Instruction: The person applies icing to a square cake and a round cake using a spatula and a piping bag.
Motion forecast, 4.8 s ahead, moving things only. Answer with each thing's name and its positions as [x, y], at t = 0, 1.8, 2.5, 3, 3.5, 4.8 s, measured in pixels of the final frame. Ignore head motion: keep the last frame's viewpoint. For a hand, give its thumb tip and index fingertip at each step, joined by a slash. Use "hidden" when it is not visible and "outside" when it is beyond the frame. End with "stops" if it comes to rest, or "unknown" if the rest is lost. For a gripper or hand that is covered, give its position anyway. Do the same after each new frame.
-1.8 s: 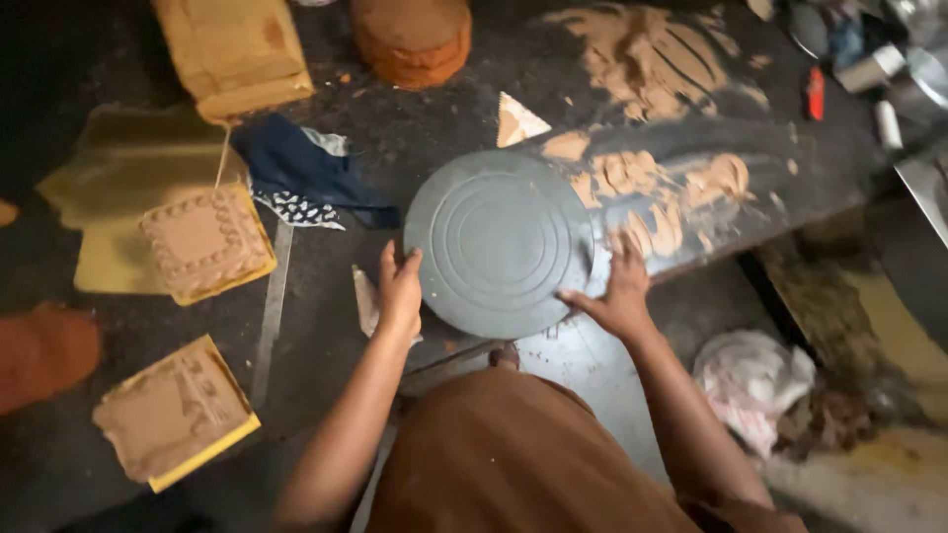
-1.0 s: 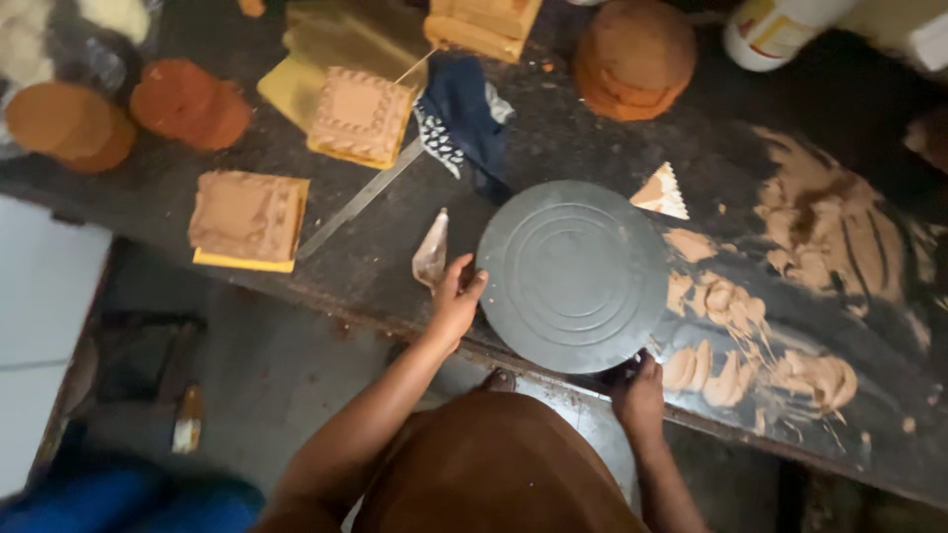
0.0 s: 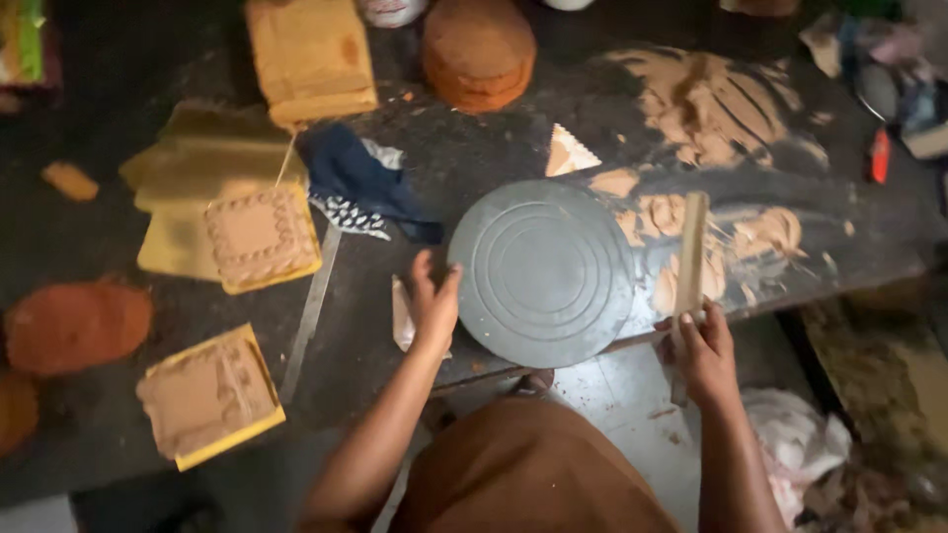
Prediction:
long metal icing spatula: [689, 289] [671, 262] [680, 323] [613, 309] [669, 317] [653, 286]
square gold cake board: hidden [121, 100] [522, 282] [537, 277] [521, 273] [526, 263]
left hand: [458, 267]/[432, 250] [171, 153]/[165, 139] [419, 267]/[410, 254] [493, 322]/[461, 268] [494, 270]/[492, 234] [520, 178]/[511, 181]
right hand: [684, 317]/[683, 298] [647, 314]/[657, 293] [687, 358]/[689, 340] [652, 347]/[639, 323] [663, 346]/[654, 332] [650, 334]/[657, 312]

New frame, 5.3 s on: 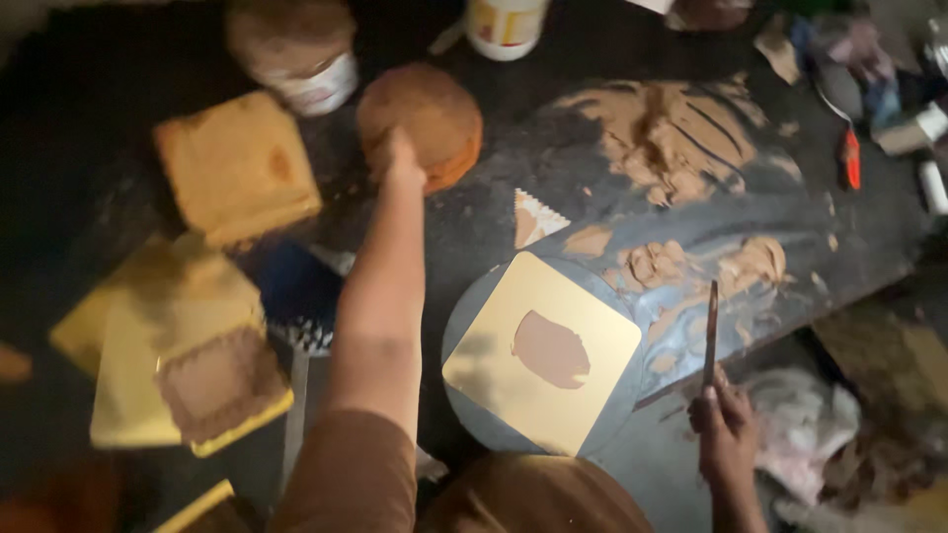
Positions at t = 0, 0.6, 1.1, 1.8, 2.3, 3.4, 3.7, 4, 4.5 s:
round grey cake turntable: [542, 358] [542, 358] [542, 358] [542, 358] [542, 358] [542, 358] [542, 358] [556, 333] [581, 357]
long metal icing spatula: [711, 343] [673, 332] [689, 382] [806, 362] [785, 331] [757, 295] [737, 284] [721, 310] [726, 312]
square gold cake board: [542, 352] [542, 352] [542, 352] [542, 352] [542, 352] [542, 352] [542, 352] [569, 344] [581, 369]
large piece of round cake layer: [418, 118] [382, 174] [513, 376] [729, 427] [774, 390] [565, 350] [556, 338] [550, 367] [550, 367]
left hand: [408, 118]/[379, 131] [348, 181]/[329, 174] [435, 341]/[465, 312] [606, 357]/[642, 339] [653, 333]/[682, 309] [507, 299]/[503, 268] [516, 287]/[504, 266] [449, 303]/[443, 290] [511, 402]/[487, 352]
right hand: [711, 389]/[711, 365] [686, 366]/[687, 345] [701, 389]/[679, 381] [805, 414]/[817, 383] [798, 368]/[790, 335] [758, 336]/[750, 319] [739, 324]/[725, 316] [733, 315]/[714, 308] [735, 316]/[715, 308]

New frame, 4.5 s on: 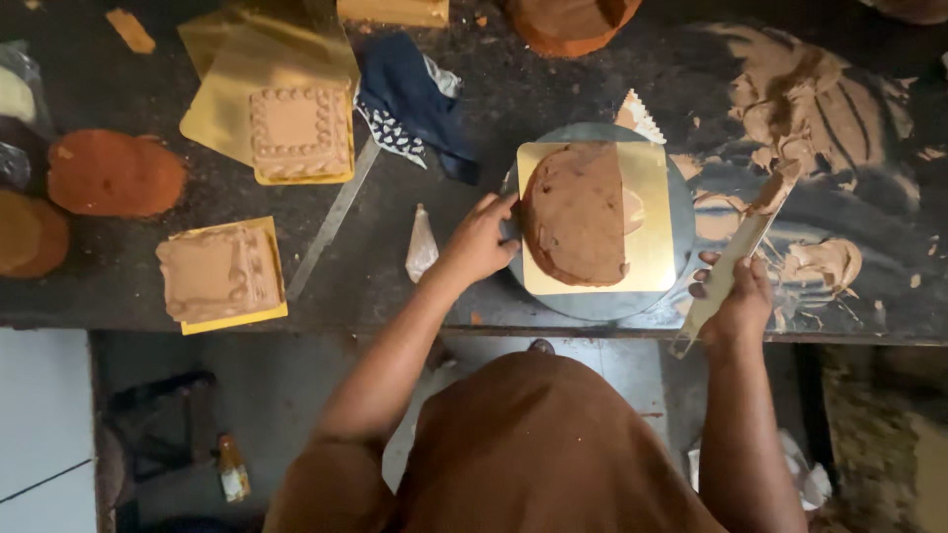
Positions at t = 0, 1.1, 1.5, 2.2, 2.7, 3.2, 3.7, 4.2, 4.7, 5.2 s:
round grey cake turntable: [597, 222] [586, 224] [570, 213] stops
long metal icing spatula: [739, 255] [688, 211] [732, 264] [696, 257] [694, 250] [719, 268] [734, 284] [668, 324] [660, 330] [733, 336]
square gold cake board: [595, 218] [581, 221] [569, 211] stops
small piece of round cake layer: outside outside outside outside outside [604, 49] [628, 159] [686, 160] [771, 300] [764, 386]
left hand: [516, 243]/[515, 191] [525, 265]/[507, 201] [481, 245]/[473, 239] [472, 149]/[453, 136] outside unknown
right hand: [746, 260]/[731, 249] [697, 216]/[681, 201] [716, 293]/[730, 288] [691, 290]/[690, 273] [685, 276]/[691, 261] [694, 295]/[706, 284] [711, 305]/[727, 287] [667, 354]/[677, 342] [681, 376]/[676, 361] [730, 391]/[753, 367]

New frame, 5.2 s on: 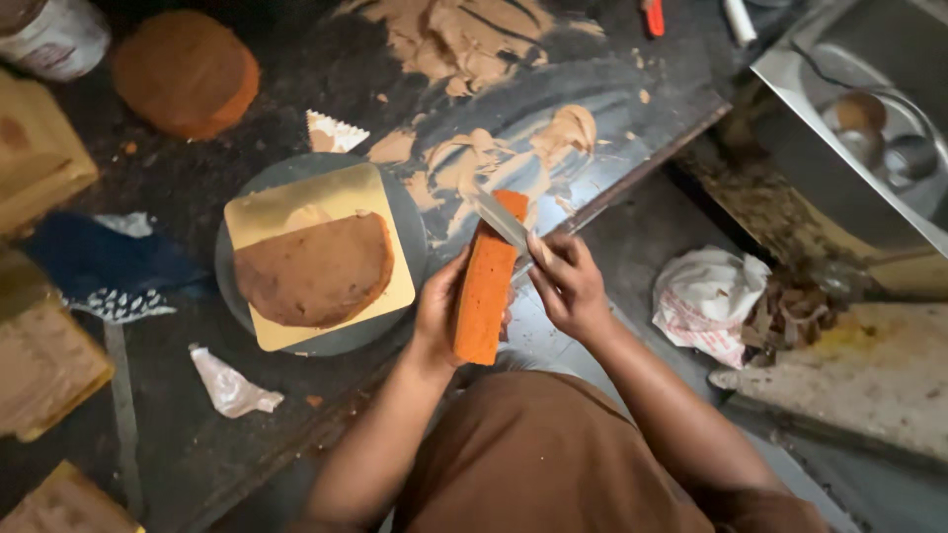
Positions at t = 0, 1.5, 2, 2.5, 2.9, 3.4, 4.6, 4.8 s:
long metal icing spatula: [511, 230] [670, 212] [585, 160] [512, 88] [306, 89] [329, 120] [427, 229] [380, 171]
large piece of round cake layer: [315, 271] [315, 271] [315, 271] [315, 271] [352, 216] [332, 213] [345, 204] [345, 204]
small piece of round cake layer: [489, 277] [627, 182] [405, 116] [333, 156] [343, 139] [363, 154] [386, 154] [386, 154]
left hand: [459, 248]/[499, 261] [612, 142]/[632, 139] [390, 123]/[382, 91] [330, 135]/[323, 111] [353, 238]/[292, 270] [333, 219]/[266, 224] [286, 236]/[254, 221] [286, 240]/[256, 221]
right hand: [544, 275]/[540, 245] [690, 253]/[696, 228] [598, 198]/[598, 170] [529, 118]/[519, 86] [351, 120]/[333, 103] [367, 153]/[357, 135] [477, 220]/[451, 207] [435, 188]/[415, 177]

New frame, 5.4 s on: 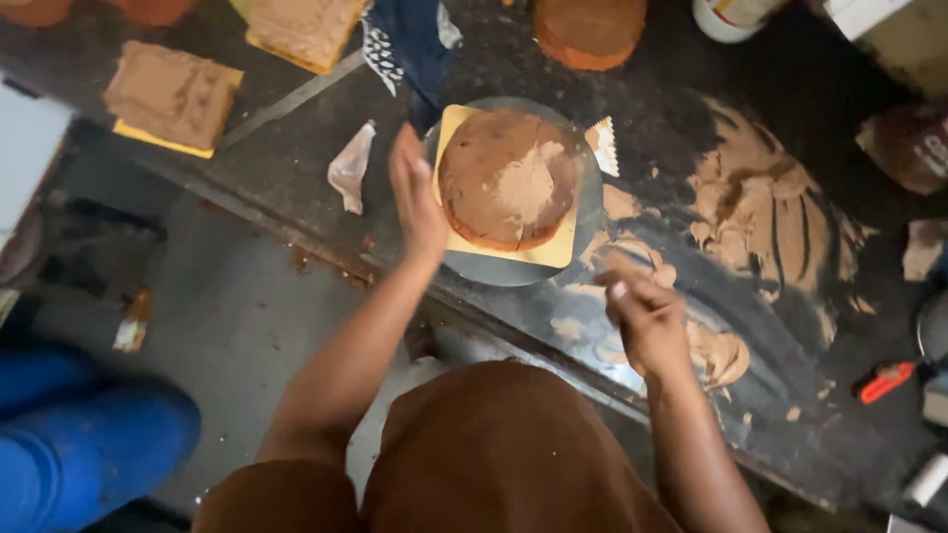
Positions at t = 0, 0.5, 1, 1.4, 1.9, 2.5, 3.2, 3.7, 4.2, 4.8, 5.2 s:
round grey cake turntable: [508, 191] [508, 191] [508, 191] [508, 191] [508, 191] [508, 191] [508, 191] [508, 191] [508, 191] [554, 177] [514, 168]
long metal icing spatula: [607, 281] [775, 401] [693, 231] [626, 172] [612, 169] [619, 161] [635, 180] [706, 291] [738, 434] [707, 293] [668, 259]
square gold cake board: [507, 185] [507, 185] [507, 185] [499, 189] [497, 171] [517, 182] [525, 185] [530, 169] stops
large piece of round cake layer: [492, 178] [492, 178] [492, 178] [505, 193] [504, 182] [526, 170] [531, 174] [535, 155] stops
small piece of round cake layer: [552, 187] [552, 187] [552, 187] [563, 215] [558, 206] [524, 229] [504, 230] [485, 179] stops
left hand: [443, 170]/[443, 146] [672, 406]/[652, 404] [598, 307]/[593, 300] [438, 130]/[450, 114] [464, 117]/[473, 101] [476, 163]/[466, 141] [495, 248]/[470, 132] [500, 256]/[489, 185] [571, 332]/[600, 311] [448, 240]/[468, 232] [416, 190]/[432, 176]
right hand: [608, 291]/[602, 264] [793, 298]/[800, 284] [645, 276]/[649, 245] [589, 207]/[595, 204] [572, 205]/[579, 217] [577, 204]/[598, 198] [601, 214]/[616, 203] [653, 341]/[703, 318] [722, 426]/[729, 428] [727, 336]/[726, 316] [657, 301]/[674, 286]

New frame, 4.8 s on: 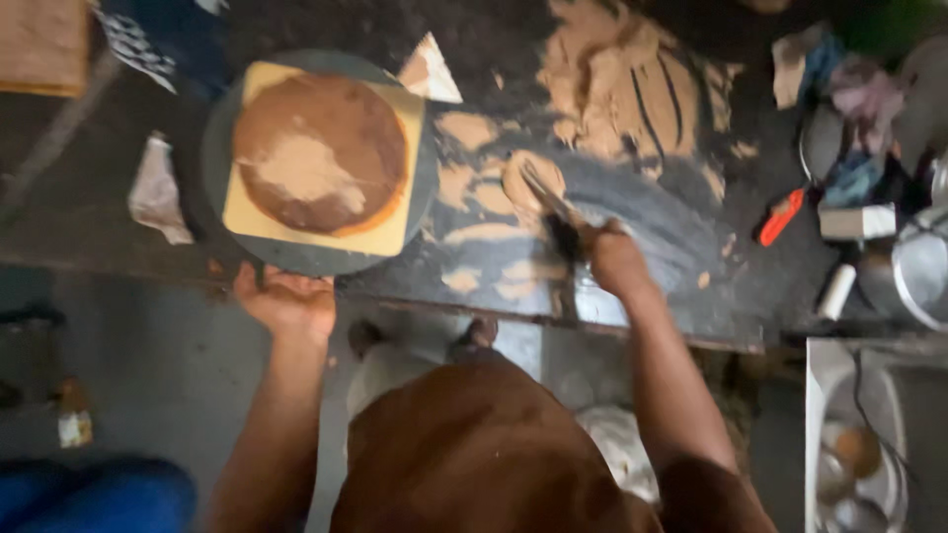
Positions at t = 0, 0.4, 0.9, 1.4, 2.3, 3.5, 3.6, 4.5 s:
round grey cake turntable: [320, 163] [283, 168] [264, 138] [263, 142] [253, 147] [255, 141] [268, 132] [247, 129]
long metal icing spatula: [560, 207] [524, 184] [478, 203] [546, 167] [581, 258] [565, 202] [530, 190] [560, 251]
left hand: [259, 265]/[284, 246] [196, 229]/[219, 203] [166, 190]/[183, 178] [159, 190]/[175, 183] [143, 180]/[164, 165] [162, 185]/[178, 174] [165, 182]/[172, 176] [158, 184]/[171, 175]
right hand: [591, 241]/[584, 222] [528, 229]/[541, 208] [506, 240]/[505, 221] [536, 205]/[551, 181] [607, 317]/[606, 289] [554, 246]/[567, 219] [531, 232]/[543, 209] [568, 301]/[574, 298]

